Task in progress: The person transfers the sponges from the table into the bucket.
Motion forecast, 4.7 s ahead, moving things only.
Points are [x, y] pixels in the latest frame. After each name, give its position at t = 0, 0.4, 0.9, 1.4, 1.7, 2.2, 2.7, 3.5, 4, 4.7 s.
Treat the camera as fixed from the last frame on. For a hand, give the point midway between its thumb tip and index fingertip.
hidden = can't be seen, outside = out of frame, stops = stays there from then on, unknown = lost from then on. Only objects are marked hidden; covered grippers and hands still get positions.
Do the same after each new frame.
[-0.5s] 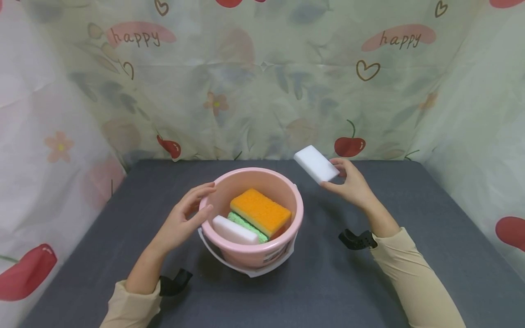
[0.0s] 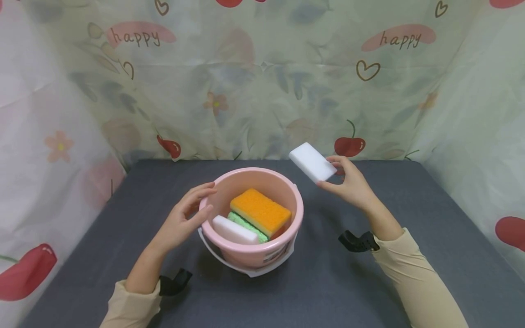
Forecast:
white rectangular sponge: [313, 162] [311, 162] [307, 163] [295, 168] [288, 172] [277, 181] [269, 187] [260, 193] [259, 196] [261, 205]
right hand: [321, 171] [321, 172] [316, 171] [307, 178] [302, 183] [292, 191] [285, 195] [275, 200] [273, 201] [284, 194]

